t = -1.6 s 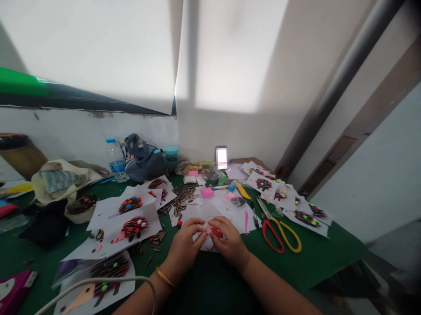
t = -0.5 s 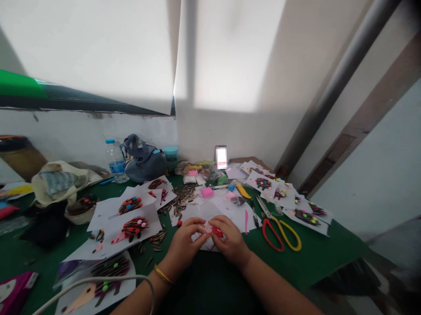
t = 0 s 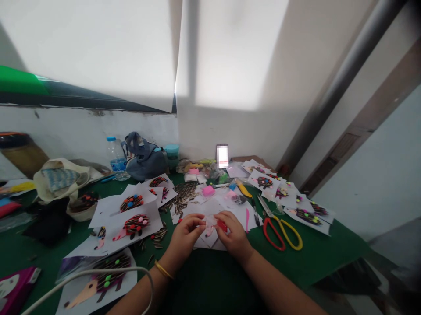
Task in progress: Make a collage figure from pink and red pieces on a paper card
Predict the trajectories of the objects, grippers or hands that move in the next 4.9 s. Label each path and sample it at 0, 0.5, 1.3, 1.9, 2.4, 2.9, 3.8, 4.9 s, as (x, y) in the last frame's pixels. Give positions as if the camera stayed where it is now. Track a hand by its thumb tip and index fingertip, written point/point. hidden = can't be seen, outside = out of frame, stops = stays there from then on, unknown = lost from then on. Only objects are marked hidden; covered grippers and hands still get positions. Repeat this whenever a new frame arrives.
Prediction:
red clay in clear plastic wrapper: (221, 225) (224, 223) (242, 201) stops
left hand: (205, 226)/(205, 226) (204, 223)/(198, 221) (208, 226)/(204, 216) (207, 229)/(205, 217) (205, 229)/(205, 219) (207, 231)/(206, 224) (206, 231)/(206, 221) (205, 228)/(206, 217)
right hand: (218, 225)/(214, 217) (221, 222)/(218, 214) (248, 211)/(243, 201) (212, 234)/(206, 227) (212, 234)/(206, 229) (214, 234)/(207, 228) (214, 233)/(208, 228) (209, 232)/(206, 227)

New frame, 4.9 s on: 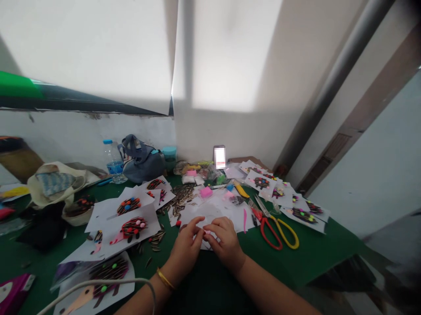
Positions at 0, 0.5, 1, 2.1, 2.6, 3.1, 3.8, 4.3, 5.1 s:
white card with pink figure: (208, 214) (208, 214) (208, 218) (214, 223) (207, 216) stops
left hand: (203, 230)/(204, 218) (200, 228)/(203, 218) (204, 242)/(204, 230) (195, 233)/(199, 234) (201, 241)/(205, 242) stops
right hand: (207, 234)/(204, 229) (212, 227)/(211, 230) (214, 225)/(213, 227) (223, 236)/(221, 237) (206, 227)/(204, 227) (206, 226)/(204, 226) (208, 227)/(205, 227) (214, 230)/(206, 226) (212, 232)/(205, 227)

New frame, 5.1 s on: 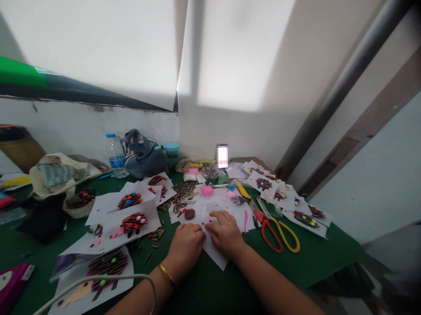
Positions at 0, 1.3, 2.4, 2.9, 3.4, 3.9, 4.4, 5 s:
small red clay lump: hidden hidden (179, 211) (195, 216) (197, 220) (199, 225) (208, 232) (207, 229)
left hand: (200, 239)/(206, 240) (180, 216)/(187, 205) (177, 207)/(179, 207) (195, 214)/(196, 210) (198, 217)/(198, 212) (198, 217)/(201, 218) (214, 237)/(211, 235) (211, 230)/(210, 229)
right hand: (213, 231)/(205, 226) (227, 228)/(219, 213) (228, 228)/(220, 214) (232, 228)/(223, 212) (232, 229)/(222, 213) (233, 227)/(224, 212) (208, 243)/(205, 228) (230, 220)/(232, 207)

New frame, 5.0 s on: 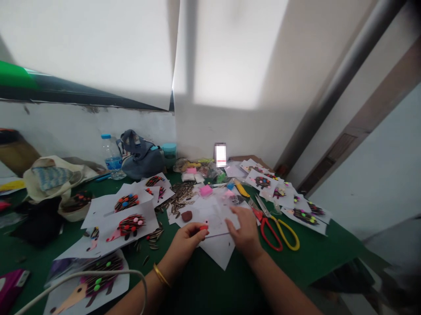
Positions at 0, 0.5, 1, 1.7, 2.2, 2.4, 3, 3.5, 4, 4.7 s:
red clay in clear plastic wrapper: (237, 199) (239, 203) (210, 222) (211, 228) (218, 218) (214, 222) (211, 228) (210, 223) (207, 228) (207, 228)
small red clay lump: (205, 229) (202, 227) (196, 222) (194, 224) hidden hidden hidden hidden hidden hidden
left hand: (209, 230)/(208, 229) (205, 225)/(203, 226) (201, 225)/(199, 221) (202, 227)/(199, 220) (195, 231)/(196, 231) (194, 227)/(197, 221) (206, 230)/(201, 225) (198, 220)/(196, 219) (204, 226)/(200, 228) (201, 225)/(199, 228)
right hand: (229, 220)/(230, 207) (240, 212)/(237, 206) (210, 224)/(206, 217) (211, 227)/(207, 228) (215, 221)/(215, 211) (213, 224)/(213, 211) (203, 236)/(205, 219) (211, 226)/(208, 218) (210, 227)/(207, 229) (205, 233)/(203, 227)

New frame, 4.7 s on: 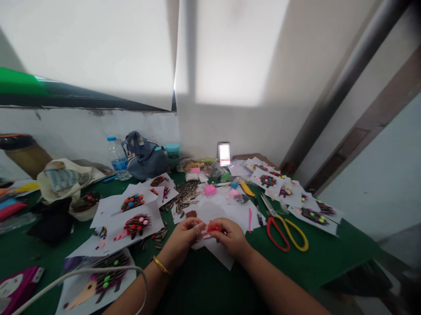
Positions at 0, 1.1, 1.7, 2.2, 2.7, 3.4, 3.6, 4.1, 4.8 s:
red clay in clear plastic wrapper: (212, 227) (213, 226) (212, 222) (212, 221) (210, 224) (210, 233) (209, 223) (204, 213) (192, 206)
scissors with red and yellow handles: (281, 224) (281, 224) (281, 224) (281, 224) (281, 224) (281, 224) (281, 224) (276, 217) (286, 223)
left hand: (206, 224)/(203, 227) (211, 232)/(206, 224) (208, 230)/(205, 222) (209, 227)/(207, 228) (205, 223)/(209, 224) (209, 225)/(211, 231) (205, 221)/(207, 221) (198, 213)/(194, 217) (203, 221)/(193, 216)
right hand: (210, 232)/(208, 227) (212, 230)/(210, 219) (215, 225)/(212, 216) (215, 225)/(212, 216) (215, 224)/(211, 216) (207, 235)/(208, 234) (213, 225)/(212, 225) (266, 226)/(263, 215) (289, 232)/(283, 218)

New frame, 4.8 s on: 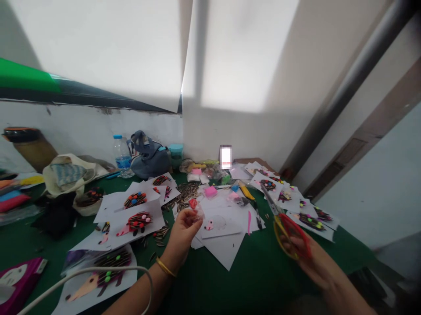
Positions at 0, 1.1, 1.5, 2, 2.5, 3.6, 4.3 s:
red clay in clear plastic wrapper: (194, 206) (186, 205) (187, 205) (192, 211) (192, 209) (204, 216) (208, 219)
scissors with red and yellow handles: (284, 226) (216, 262) (219, 257) (222, 253) (258, 230) (281, 224) (281, 224)
left hand: (204, 220)/(195, 215) (191, 211)/(185, 212) (196, 215)/(189, 215) (198, 219)/(193, 223) (199, 215)/(191, 218) (202, 228)/(204, 216) (201, 217)/(201, 215)
right hand: (287, 234)/(282, 221) (228, 289)/(208, 265) (229, 261)/(209, 263) (228, 243)/(211, 258) (251, 230)/(252, 219) (209, 225)/(209, 229) (218, 222)/(218, 230)

